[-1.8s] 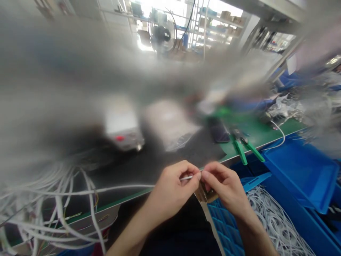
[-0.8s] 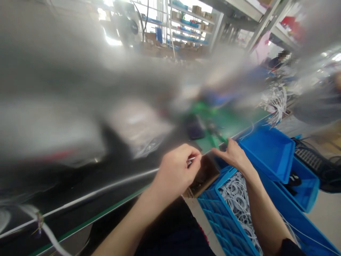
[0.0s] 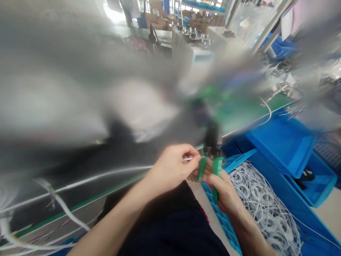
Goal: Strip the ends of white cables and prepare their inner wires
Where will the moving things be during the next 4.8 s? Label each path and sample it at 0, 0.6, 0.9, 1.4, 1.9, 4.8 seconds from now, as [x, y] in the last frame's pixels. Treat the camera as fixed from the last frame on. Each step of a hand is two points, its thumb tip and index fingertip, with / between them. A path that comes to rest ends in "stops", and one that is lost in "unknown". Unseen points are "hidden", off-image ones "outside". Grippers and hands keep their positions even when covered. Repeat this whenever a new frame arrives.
green-handled crimping pliers: [212, 156] [205, 154] [204, 153] [204, 153] [204, 153] [225, 129]
right hand: [203, 178]/[198, 169] [199, 179]/[201, 179] [199, 179]/[201, 177] [200, 178]/[200, 176] [199, 177]/[199, 176] [149, 168]/[156, 160]

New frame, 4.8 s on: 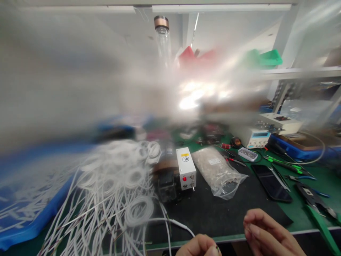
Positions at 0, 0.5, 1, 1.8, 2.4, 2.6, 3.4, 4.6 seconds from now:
clear plastic connector plug: hidden hidden [253, 245] outside outside outside outside outside

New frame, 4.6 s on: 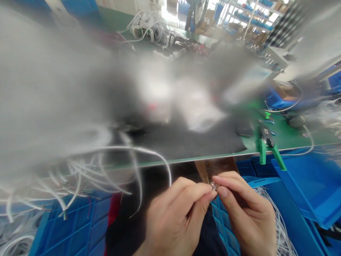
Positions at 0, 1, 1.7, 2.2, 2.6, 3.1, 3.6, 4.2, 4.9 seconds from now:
left hand: [207, 192]/[214, 196] [204, 193]/[214, 194] [204, 190]/[213, 190] [201, 193]/[211, 191] [201, 194]/[213, 191] [202, 196]/[212, 192] [200, 192]/[212, 192] [200, 194]/[212, 194] [208, 192]/[207, 194]

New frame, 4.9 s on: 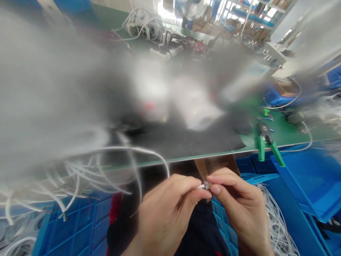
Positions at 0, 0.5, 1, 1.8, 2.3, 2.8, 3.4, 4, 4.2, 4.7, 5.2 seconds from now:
white cable: [147, 151] [137, 159] [136, 158] [139, 160] [140, 160] [141, 160] [141, 160] [142, 159] [142, 160] [140, 160] [138, 160]
clear plastic connector plug: [207, 185] [179, 161] [180, 160] [179, 173] stops
left hand: [206, 190]/[205, 192] [174, 161]/[174, 174] [169, 165]/[171, 175] [176, 174]/[180, 170] [180, 176]/[182, 171] [171, 171]/[178, 168] [170, 171]/[176, 168] [174, 175]/[176, 171] [175, 175]/[177, 172] [176, 177]/[180, 174] [174, 176]/[176, 173]
right hand: [209, 188]/[209, 184] [185, 182]/[180, 172] [179, 169]/[180, 179] [178, 185]/[180, 194] [179, 185]/[182, 192] [177, 186]/[178, 192] [176, 185]/[179, 192] [176, 187]/[180, 194] [176, 186]/[181, 196] [178, 187]/[181, 195] [177, 187]/[178, 195]

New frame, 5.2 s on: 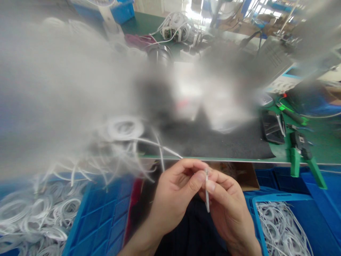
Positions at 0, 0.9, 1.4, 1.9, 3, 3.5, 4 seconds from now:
white cable: [172, 151] [172, 151] [170, 151] [164, 150] [163, 153] [162, 149] [162, 145]
clear plastic connector plug: [207, 171] [205, 173] [205, 171] [179, 142] hidden hidden hidden
left hand: [203, 172]/[205, 170] [202, 174]/[204, 171] [201, 175]/[203, 167] [193, 195]/[197, 192] [164, 158]/[166, 166] [163, 153]/[165, 160] [163, 149]/[166, 154]
right hand: [207, 183]/[207, 191] [205, 183]/[206, 189] [205, 183]/[206, 188] [185, 154]/[183, 166] [161, 135]/[163, 142] [161, 130]/[164, 140] [162, 128]/[164, 137]

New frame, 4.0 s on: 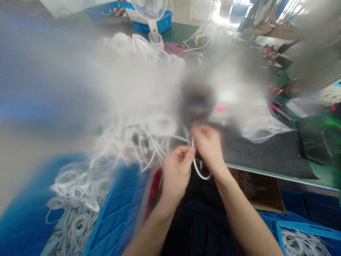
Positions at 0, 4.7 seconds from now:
white cable: [193, 144] [189, 126]
left hand: [194, 148]/[196, 153] [178, 114]/[176, 108]
right hand: [194, 129]/[194, 137] [215, 197]/[222, 168]

